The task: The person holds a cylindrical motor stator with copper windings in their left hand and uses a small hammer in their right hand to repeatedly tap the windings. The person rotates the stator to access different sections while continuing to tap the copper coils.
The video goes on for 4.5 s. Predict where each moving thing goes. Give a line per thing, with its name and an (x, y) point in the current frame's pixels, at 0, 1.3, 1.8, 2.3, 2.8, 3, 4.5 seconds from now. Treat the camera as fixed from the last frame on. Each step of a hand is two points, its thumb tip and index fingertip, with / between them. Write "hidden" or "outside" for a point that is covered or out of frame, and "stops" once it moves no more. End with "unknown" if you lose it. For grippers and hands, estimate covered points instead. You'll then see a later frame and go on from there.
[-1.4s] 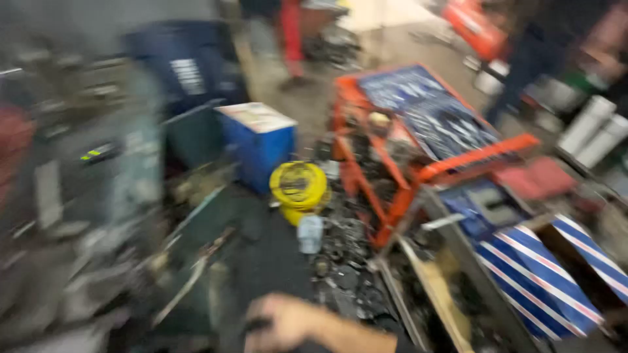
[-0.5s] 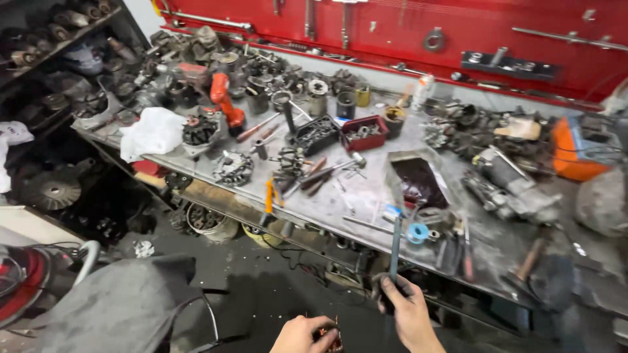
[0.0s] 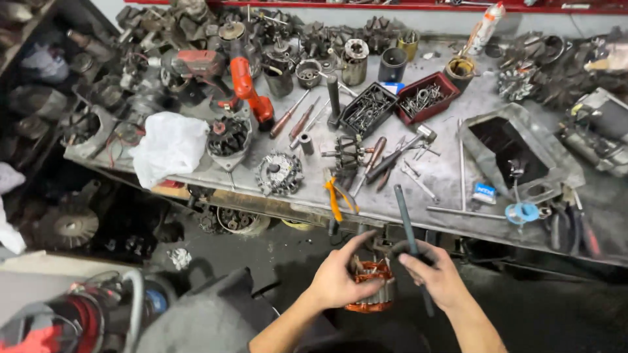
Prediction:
copper-wound motor stator: (371, 286) (307, 224) (262, 248) (210, 260) (264, 341) (273, 326) outside
blue-grey hacksaw blade: (414, 250) hidden hidden (238, 308) hidden hidden outside
left hand: (379, 284)/(375, 233) (315, 211)/(318, 212) (285, 231)/(292, 226) unknown
right hand: (403, 258)/(399, 251) (298, 248)/(332, 223) (234, 266)/(258, 243) (201, 281)/(218, 262) (246, 349)/outside (257, 336)/(300, 344) outside

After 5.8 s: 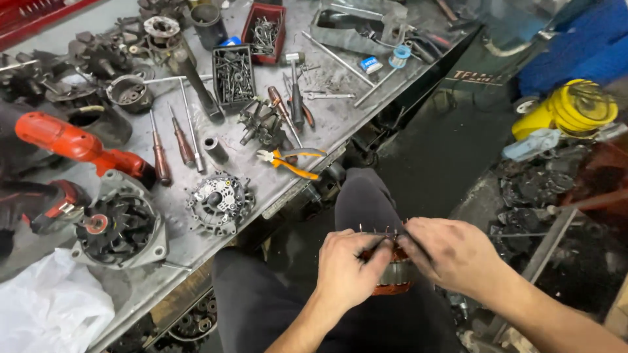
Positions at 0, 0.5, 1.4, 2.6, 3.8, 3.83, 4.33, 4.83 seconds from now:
copper-wound motor stator: (389, 271) (407, 267) (431, 267) (427, 269) (402, 271) (402, 271) (389, 274) (393, 260)
blue-grey hacksaw blade: (404, 238) (432, 239) (456, 225) (485, 254) (425, 235) (422, 238) (403, 230) (403, 209)
left hand: (389, 246)/(388, 242) (405, 247)/(404, 245) (435, 250)/(434, 255) (475, 266)/(460, 271) (394, 242)/(393, 241) (391, 243)/(391, 243) (375, 246)/(377, 247) (378, 228)/(371, 227)
right hand: (409, 241)/(414, 229) (427, 229)/(452, 233) (448, 232)/(483, 245) (488, 262)/(514, 273) (429, 225)/(455, 238) (423, 227)/(449, 238) (404, 224)/(429, 230) (409, 214)/(409, 201)

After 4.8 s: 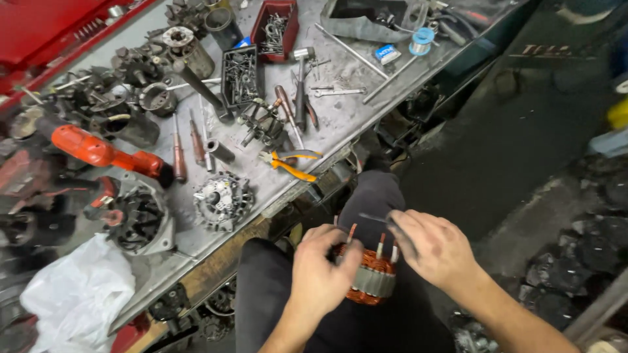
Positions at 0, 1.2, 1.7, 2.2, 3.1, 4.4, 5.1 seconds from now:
copper-wound motor stator: (365, 277) (370, 268) (374, 254) (381, 263) (380, 292) (371, 301) (377, 300)
blue-grey hacksaw blade: (388, 224) hidden hidden hidden (449, 284) (418, 242) (413, 244)
left hand: (354, 242)/(349, 239) (362, 237)/(348, 241) (370, 239)/(356, 237) (382, 238)/(364, 240) (368, 255)/(367, 252) (368, 280)/(360, 263) (370, 262)/(372, 248)

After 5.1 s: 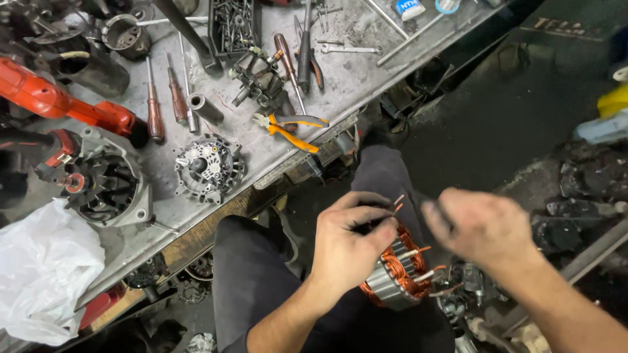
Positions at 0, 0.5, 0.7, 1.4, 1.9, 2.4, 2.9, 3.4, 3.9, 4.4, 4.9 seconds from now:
copper-wound motor stator: (395, 267) (400, 273) (402, 274) (410, 265) (418, 264) (424, 265) (427, 270) (435, 275) (440, 272) stops
blue-grey hacksaw blade: (432, 208) (427, 227) (431, 225) (488, 238) (476, 239) (491, 237) (489, 231) (469, 251) (500, 230) (488, 248) (483, 272)
left hand: (390, 226)/(391, 211) (393, 224)/(394, 212) (394, 224)/(394, 212) (398, 228)/(396, 220) (404, 229)/(402, 223) (415, 236)/(412, 231) (421, 251)/(418, 242) (444, 262)/(440, 248) (459, 261)/(452, 249) (466, 260)/(458, 250) (477, 276)/(465, 260)
right hand: (426, 204)/(454, 214) (418, 219)/(446, 231) (421, 216)/(449, 229) (468, 274)/(478, 255) (446, 240)/(460, 239) (454, 259)/(480, 255) (451, 260)/(475, 246) (468, 257)/(495, 276) (496, 243)/(522, 269) (487, 251)/(517, 280) (496, 286)/(507, 301)

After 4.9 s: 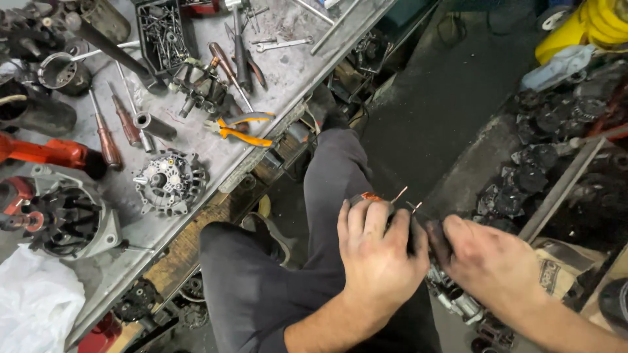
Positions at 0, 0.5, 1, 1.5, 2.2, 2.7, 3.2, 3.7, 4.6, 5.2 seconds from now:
copper-wound motor stator: (385, 226) (378, 237) (361, 239) (342, 229) (334, 229) (333, 229) (340, 231) (353, 239) (377, 232) (347, 243)
blue-grey hacksaw blade: (432, 224) (405, 204) (384, 180) (369, 168) (360, 162) (357, 172) (366, 184) (370, 197) (410, 206) (407, 196)
left hand: (418, 226)/(405, 214) (377, 213)/(373, 204) (353, 203)/(347, 190) (326, 191)/(324, 182) (318, 195)/(318, 186) (318, 194)/(319, 185) (328, 191)/(325, 181) (344, 203)/(340, 185) (399, 219)/(386, 206) (340, 237)/(324, 217)
right hand: (444, 234)/(456, 245) (405, 208)/(434, 221) (389, 183)/(419, 196) (360, 170)/(383, 174) (354, 162)/(374, 171) (351, 172)/(371, 181) (358, 180)/(383, 184) (367, 192)/(391, 190) (413, 211)/(440, 216) (396, 199)/(400, 200)

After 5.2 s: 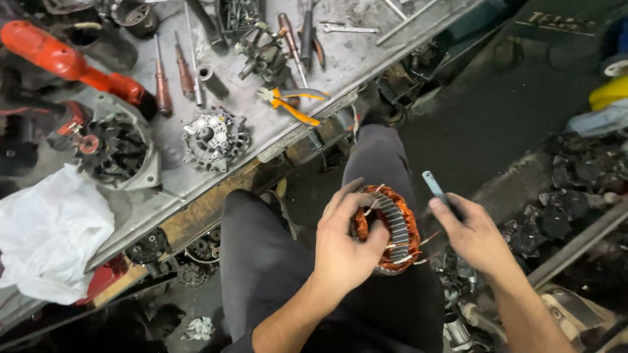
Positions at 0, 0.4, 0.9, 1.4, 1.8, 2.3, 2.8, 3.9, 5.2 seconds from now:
copper-wound motor stator: (387, 229) (380, 185) (383, 198) (377, 208) (386, 205) (372, 202) (368, 199) (366, 201) (388, 201)
blue-grey hacksaw blade: (444, 202) (459, 215) (473, 224) (438, 187) (472, 180) (466, 163) (474, 169) (458, 165) (448, 171)
left hand: (381, 222)/(369, 200) (363, 164)/(369, 151) (379, 161)/(376, 148) (394, 173)/(395, 169) (401, 161)/(396, 165) (429, 233)/(425, 193) (413, 190)/(405, 170) (410, 187)/(402, 176) (399, 165)/(404, 159)
right hand: (434, 202)/(434, 205) (436, 200)/(430, 196) (451, 216)/(445, 202) (406, 187)/(414, 171) (425, 188)/(431, 170) (424, 169)/(425, 164) (478, 173)/(465, 168) (454, 166)/(468, 183) (411, 180)/(420, 165)

